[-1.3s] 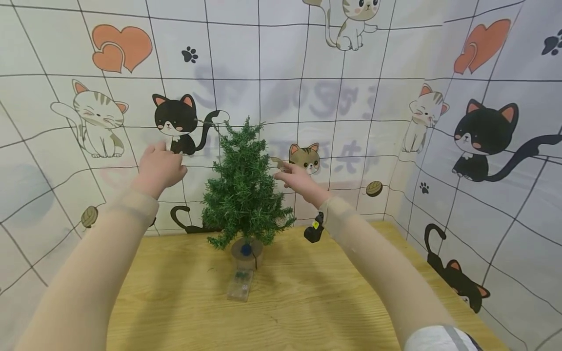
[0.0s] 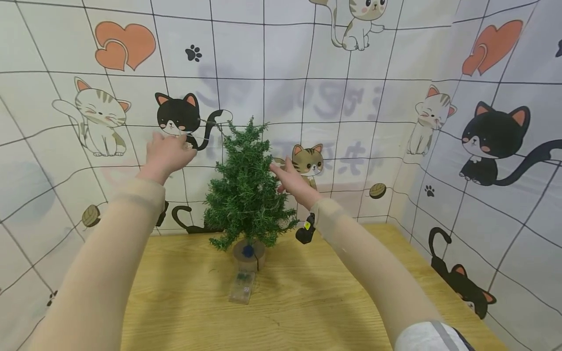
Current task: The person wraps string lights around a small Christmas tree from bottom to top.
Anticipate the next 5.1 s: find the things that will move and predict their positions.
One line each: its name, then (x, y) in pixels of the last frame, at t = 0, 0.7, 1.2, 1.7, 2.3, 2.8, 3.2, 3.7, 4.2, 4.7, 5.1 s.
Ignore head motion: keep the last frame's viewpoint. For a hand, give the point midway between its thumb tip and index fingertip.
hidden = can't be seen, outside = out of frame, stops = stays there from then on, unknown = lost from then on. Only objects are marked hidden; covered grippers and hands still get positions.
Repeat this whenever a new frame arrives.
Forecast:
thin wire string lights: (234, 174) (230, 180) (226, 181) (221, 179) (206, 171) (209, 166) (219, 157) (237, 156) (245, 158) (239, 165) (238, 165)
left hand: (193, 142) (158, 172) (126, 171) (116, 160) (111, 137) (157, 140) (202, 141) (227, 143) (232, 143) (225, 141) (225, 144)
right hand: (284, 161) (274, 174) (276, 176) (276, 175) (283, 155) (262, 145) (237, 152) (240, 153) (262, 144) (251, 159) (254, 157)

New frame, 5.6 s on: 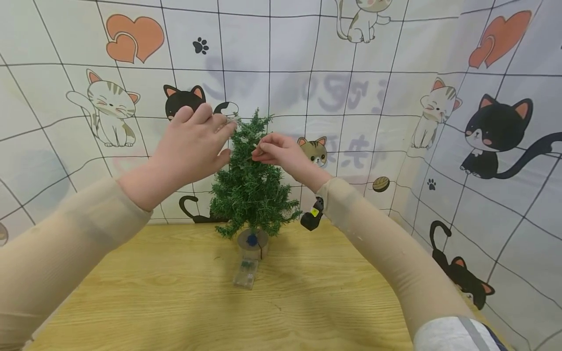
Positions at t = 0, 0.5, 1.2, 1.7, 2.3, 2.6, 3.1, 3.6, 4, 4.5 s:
thin wire string lights: (246, 156) (246, 158) (260, 170) (264, 172) (267, 163) (270, 157) (273, 149) (276, 146) (272, 146) (265, 150)
left hand: (234, 135) (234, 142) (247, 157) (257, 152) (265, 125) (271, 112) (271, 94) (279, 92) (266, 97) (240, 107)
right hand: (262, 146) (263, 149) (277, 167) (278, 171) (281, 164) (281, 162) (279, 157) stops

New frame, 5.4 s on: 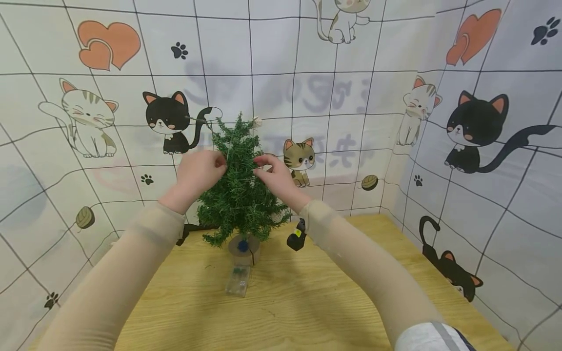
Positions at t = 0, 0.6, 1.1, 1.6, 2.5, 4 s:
left hand: (228, 165) (228, 164) (228, 173) (228, 178) (223, 172) (229, 170)
right hand: (257, 164) (260, 168) (260, 169) (260, 165) (264, 165) (267, 171)

